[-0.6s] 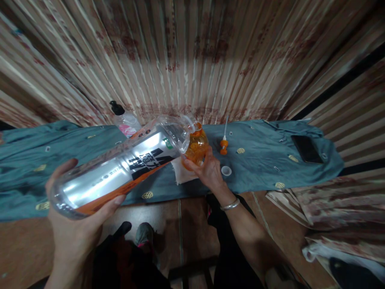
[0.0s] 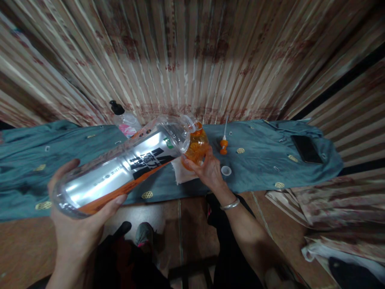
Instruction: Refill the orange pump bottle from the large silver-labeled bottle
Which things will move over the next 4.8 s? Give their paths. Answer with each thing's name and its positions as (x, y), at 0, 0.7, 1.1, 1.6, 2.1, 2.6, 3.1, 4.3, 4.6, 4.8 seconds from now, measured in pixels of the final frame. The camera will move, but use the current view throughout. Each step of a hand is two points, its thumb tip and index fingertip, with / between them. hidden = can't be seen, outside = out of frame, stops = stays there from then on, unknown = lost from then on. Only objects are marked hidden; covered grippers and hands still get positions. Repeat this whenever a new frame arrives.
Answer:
large silver-labeled plastic bottle: hidden (128, 167) (131, 168) (132, 168) (134, 169) stops

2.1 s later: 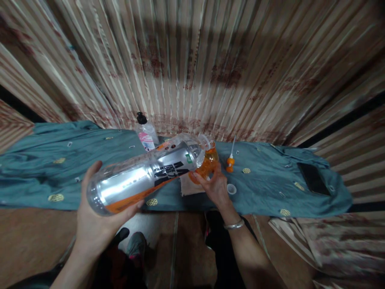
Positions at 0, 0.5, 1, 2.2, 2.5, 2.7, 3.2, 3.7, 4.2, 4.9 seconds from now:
left hand: (144, 200)/(100, 160) (145, 199)/(112, 164) (145, 200)/(109, 165) (143, 200)/(107, 163) (140, 199)/(106, 163) (140, 200)/(108, 163) (139, 200)/(107, 164) (139, 200)/(107, 162) (142, 199)/(106, 162) (139, 199)/(100, 159)

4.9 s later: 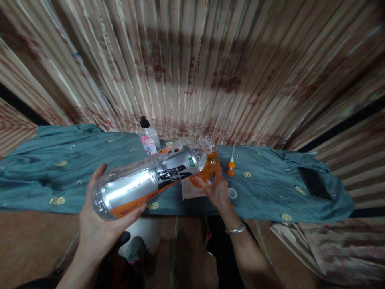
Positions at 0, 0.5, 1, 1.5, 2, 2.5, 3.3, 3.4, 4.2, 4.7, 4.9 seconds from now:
left hand: (141, 202)/(105, 162) (146, 202)/(109, 165) (145, 202)/(109, 166) (143, 203)/(107, 166) (145, 209)/(108, 165) (144, 205)/(107, 167) (141, 206)/(106, 172) (142, 205)/(106, 170) (141, 207)/(102, 170) (134, 209)/(100, 173) (134, 209)/(101, 174)

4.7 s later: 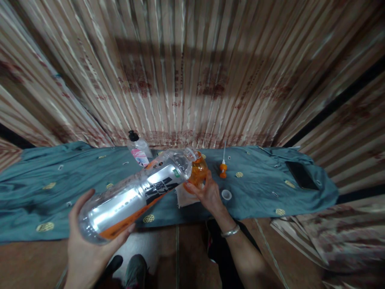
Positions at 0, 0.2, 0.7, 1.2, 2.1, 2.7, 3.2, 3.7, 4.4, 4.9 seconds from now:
left hand: (129, 225)/(91, 192) (129, 225)/(93, 193) (129, 223)/(93, 194) (130, 222)/(95, 194) (134, 220)/(95, 196) (133, 221)/(96, 196) (133, 221)/(96, 194) (130, 222)/(95, 193) (131, 220)/(97, 192) (130, 221)/(99, 195)

